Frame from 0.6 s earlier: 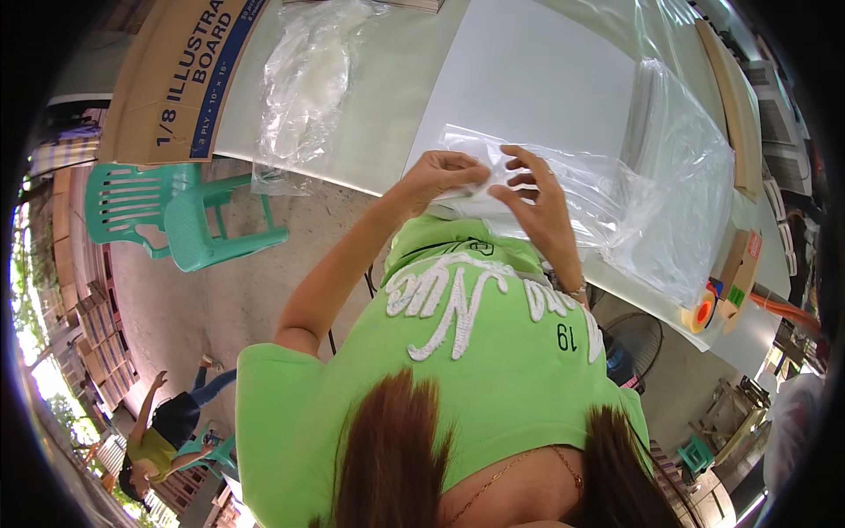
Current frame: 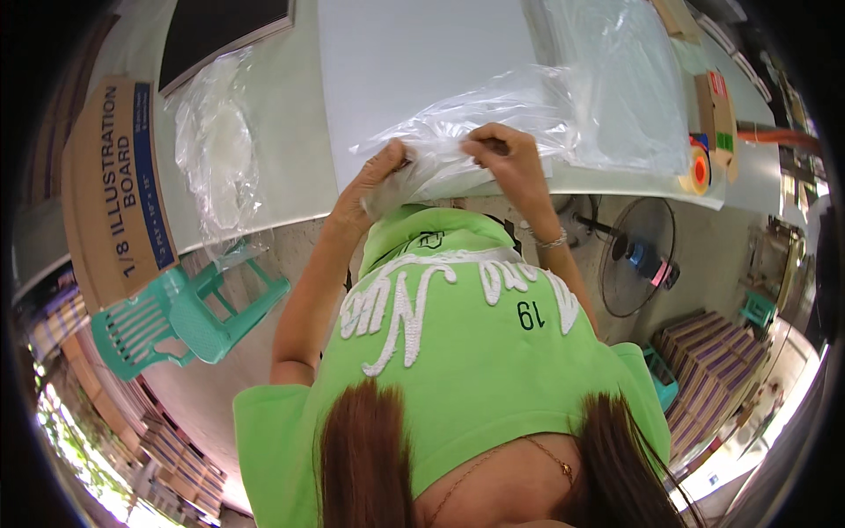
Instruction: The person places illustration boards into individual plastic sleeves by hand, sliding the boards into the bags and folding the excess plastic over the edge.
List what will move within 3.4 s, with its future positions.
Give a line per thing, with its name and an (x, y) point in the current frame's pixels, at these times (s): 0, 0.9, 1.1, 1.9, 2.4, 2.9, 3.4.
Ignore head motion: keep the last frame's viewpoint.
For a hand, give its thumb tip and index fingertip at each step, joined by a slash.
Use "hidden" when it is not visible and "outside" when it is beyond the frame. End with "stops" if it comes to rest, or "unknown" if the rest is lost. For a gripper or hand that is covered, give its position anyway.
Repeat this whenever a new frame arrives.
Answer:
clear plastic sleeve: (469, 132) (478, 228) (450, 213) (444, 180) (480, 218) (488, 193) (437, 185)
left hand: (398, 141)/(408, 147) (267, 113)/(287, 106) (488, 174)/(483, 170) (355, 125)/(335, 111) (433, 127)/(451, 137) (388, 204)/(411, 197) (304, 106)/(344, 97)
right hand: (467, 148)/(469, 144) (716, 274)/(716, 266) (588, 180)/(596, 175) (557, 184)/(548, 181) (566, 248)/(527, 250) (610, 164)/(587, 154) (577, 231)/(545, 219)

